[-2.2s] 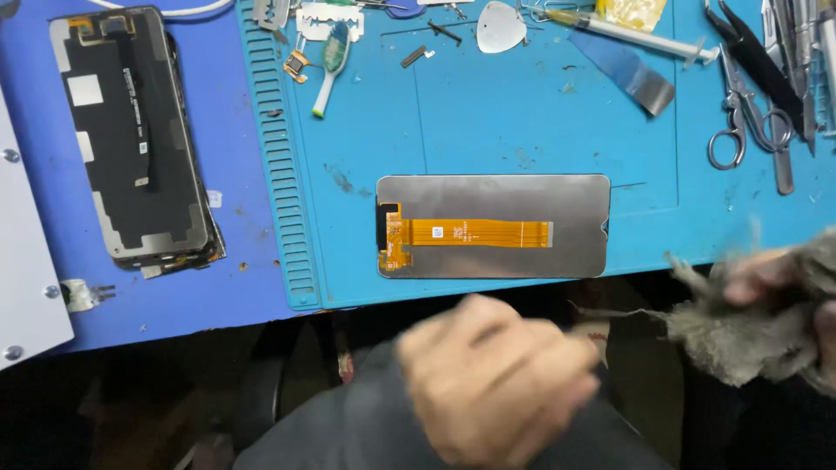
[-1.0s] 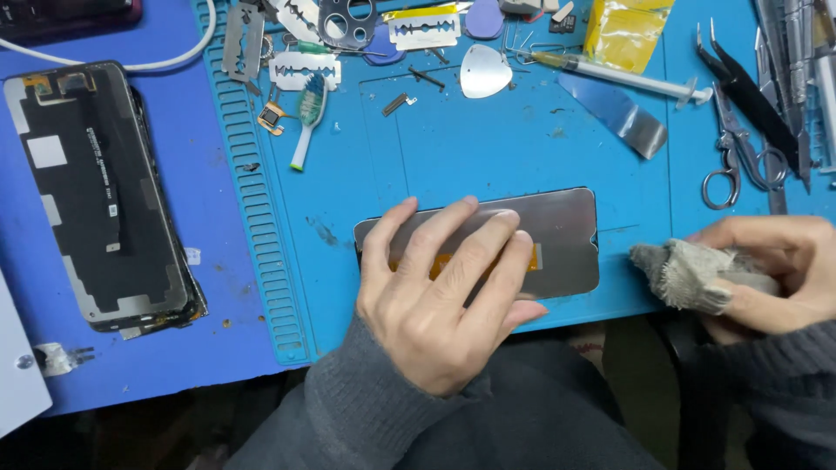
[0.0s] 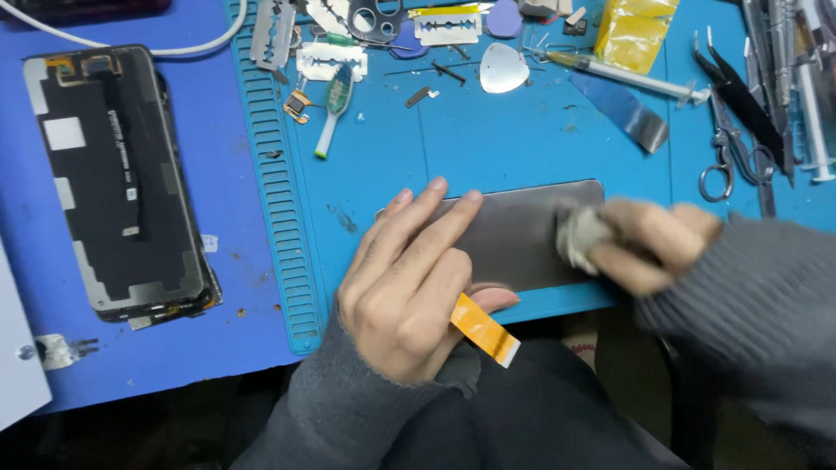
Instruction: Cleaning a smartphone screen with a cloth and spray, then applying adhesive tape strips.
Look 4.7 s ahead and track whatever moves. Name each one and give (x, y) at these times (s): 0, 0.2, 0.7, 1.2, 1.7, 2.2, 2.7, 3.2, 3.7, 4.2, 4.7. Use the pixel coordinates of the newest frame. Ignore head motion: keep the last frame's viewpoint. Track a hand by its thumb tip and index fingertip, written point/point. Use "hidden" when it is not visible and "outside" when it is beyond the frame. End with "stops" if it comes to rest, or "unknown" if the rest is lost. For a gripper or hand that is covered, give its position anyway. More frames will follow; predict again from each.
dirty gray cloth: (581, 236) (567, 292) (540, 281) (536, 252) (523, 220) (514, 243) (495, 267) (545, 253) (558, 250) (531, 271) (534, 286)
left hand: (520, 295)/(452, 285) (512, 294)/(445, 283) (482, 304)/(422, 292) (477, 291)/(418, 294) (472, 292)/(416, 296) (480, 295)/(418, 297) (486, 306)/(413, 308) (484, 308)/(408, 318) (490, 307)/(412, 315) stops
right hand: (608, 277)/(584, 242) (610, 295)/(583, 253) (584, 285)/(548, 262) (560, 315)/(539, 243) (541, 298)/(534, 235) (575, 319)/(532, 248) (568, 282)/(516, 255) (636, 283)/(573, 257) (621, 282)/(583, 230) (585, 293)/(563, 226) (605, 305)/(567, 263)

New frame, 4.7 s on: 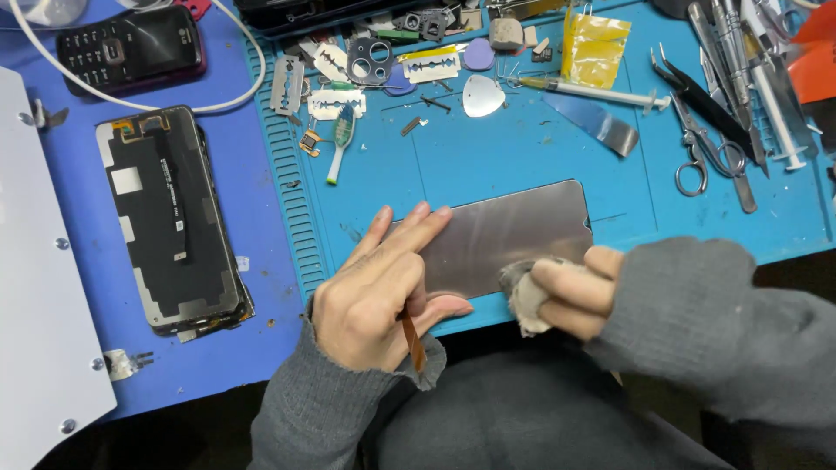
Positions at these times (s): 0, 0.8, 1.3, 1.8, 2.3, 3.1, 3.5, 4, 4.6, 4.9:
dirty gray cloth: (526, 295) (576, 227) (506, 275) (494, 244) (449, 263) (449, 260) (468, 301) (426, 326) (419, 329) (439, 324)
left hand: (475, 305)/(405, 317) (478, 305)/(404, 317) (471, 304)/(402, 308) (432, 308)/(400, 296) (420, 312)/(397, 289) (411, 314)/(394, 291) (396, 287)/(413, 303) (390, 270)/(427, 253) (396, 287)/(416, 249) (397, 288)/(417, 249)
right hand: (596, 305)/(554, 270) (613, 296)/(575, 268) (542, 290)/(531, 242) (587, 296)/(498, 278) (485, 302)/(468, 254) (543, 256)/(459, 261) (518, 382)/(484, 298) (506, 400)/(444, 325) (457, 340)/(445, 339) (455, 338)/(451, 326)

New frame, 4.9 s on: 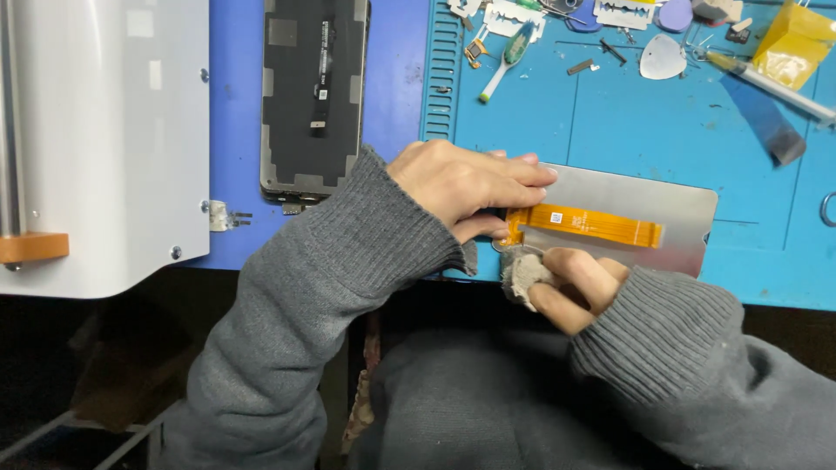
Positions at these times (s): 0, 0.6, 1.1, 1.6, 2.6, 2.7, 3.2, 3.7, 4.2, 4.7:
dirty gray cloth: (525, 275) (586, 280) (599, 285) (602, 217) (554, 214) (547, 193) (525, 176) (575, 196) (614, 205) (583, 193)
left hand: (503, 225)/(547, 191) (507, 200)/(555, 181) (549, 215)/(531, 210) (542, 206)/(532, 206) (489, 210)/(527, 207) (484, 213)/(524, 220) (485, 212)/(522, 218) (505, 207)/(527, 210) (522, 208)/(531, 208) (524, 216)/(530, 216)
right hand: (540, 293)/(535, 281) (599, 298)/(602, 274) (613, 297)/(621, 298) (617, 227)/(623, 212) (560, 212)/(539, 186) (561, 215)/(557, 193) (546, 195)/(551, 176) (579, 211)/(596, 180) (634, 224)/(632, 206) (606, 209)/(623, 191)

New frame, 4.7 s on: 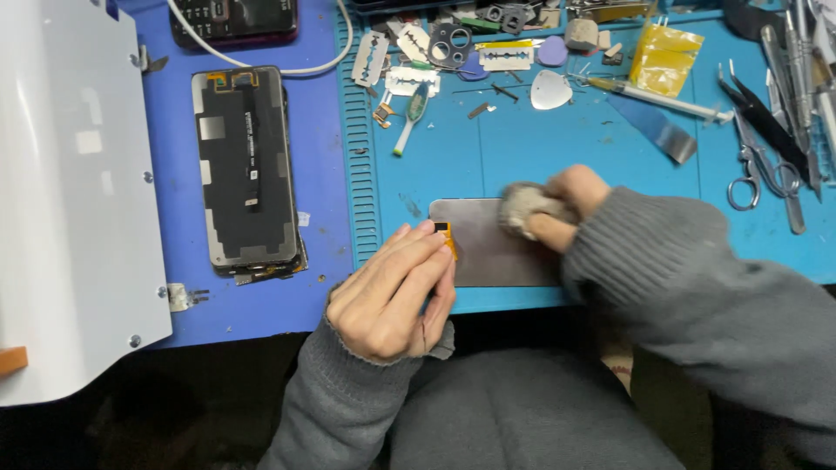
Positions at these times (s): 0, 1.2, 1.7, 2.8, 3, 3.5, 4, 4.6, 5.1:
dirty gray cloth: (526, 210) (595, 231) (511, 227) (550, 273) (493, 287) (555, 283) (614, 260) (642, 222) (578, 258)
left hand: (442, 254)/(447, 253) (451, 263)/(459, 262) (447, 264)/(455, 261) (443, 261)/(452, 263) (447, 261)/(454, 263) (446, 261)/(452, 266) (452, 261)/(457, 260) stops
right hand: (547, 223)/(564, 201) (623, 281)/(619, 247) (588, 231)/(617, 224) (565, 299)/(582, 290) (538, 311)/(531, 296) (567, 302)/(579, 289) (586, 274)/(603, 265) (621, 241)/(636, 226) (576, 291)/(588, 287)

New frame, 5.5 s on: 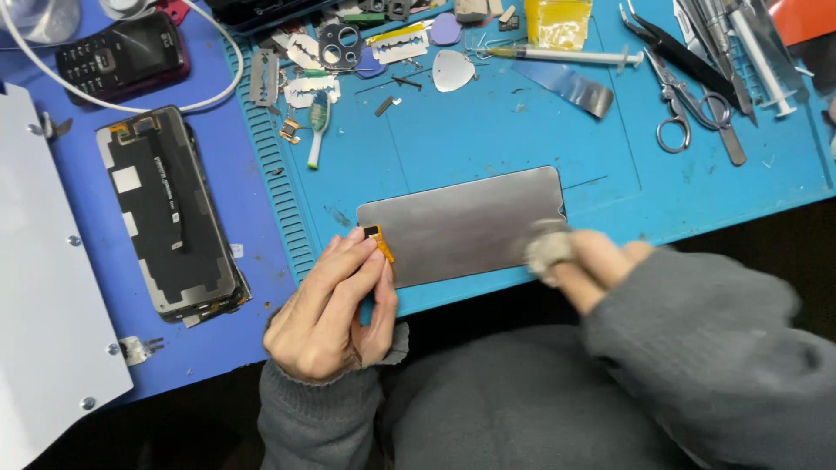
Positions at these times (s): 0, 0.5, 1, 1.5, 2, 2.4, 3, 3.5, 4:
phone screen panel with silver back and orange flex cable: (462, 227) (462, 227) (462, 227) (467, 227) (458, 232) (468, 207) (354, 232) (450, 240) (448, 177)
dirty gray cloth: (550, 251) (468, 254) (724, 150) (671, 161) (679, 153) (692, 121) (707, 96) (593, 205) (539, 147)
left hand: (384, 261)/(383, 256) (373, 262)/(375, 256) (384, 268)/(358, 239) (465, 264)/(422, 184) (465, 291)/(396, 197) (432, 270)/(401, 155) (272, 245)/(230, 217) (632, 313)/(706, 265) (641, 356)/(661, 321)
right hand: (561, 299)/(546, 256) (478, 280)/(492, 264) (708, 152)/(720, 139) (640, 201)/(643, 158) (651, 193)/(662, 140) (666, 158)/(683, 104) (669, 135)/(681, 105) (573, 239)/(572, 208) (544, 209)/(512, 163)

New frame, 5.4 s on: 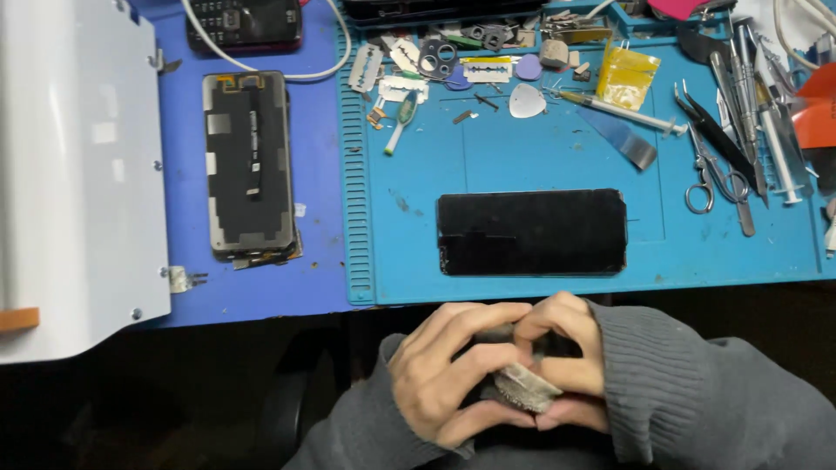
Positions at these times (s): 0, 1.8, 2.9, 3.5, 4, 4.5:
dirty gray cloth: (526, 388) (238, 368) (173, 375) hidden hidden (311, 285)
left hand: (529, 415)/(522, 348) (189, 363)/(225, 334) (141, 403)/(167, 348) unknown

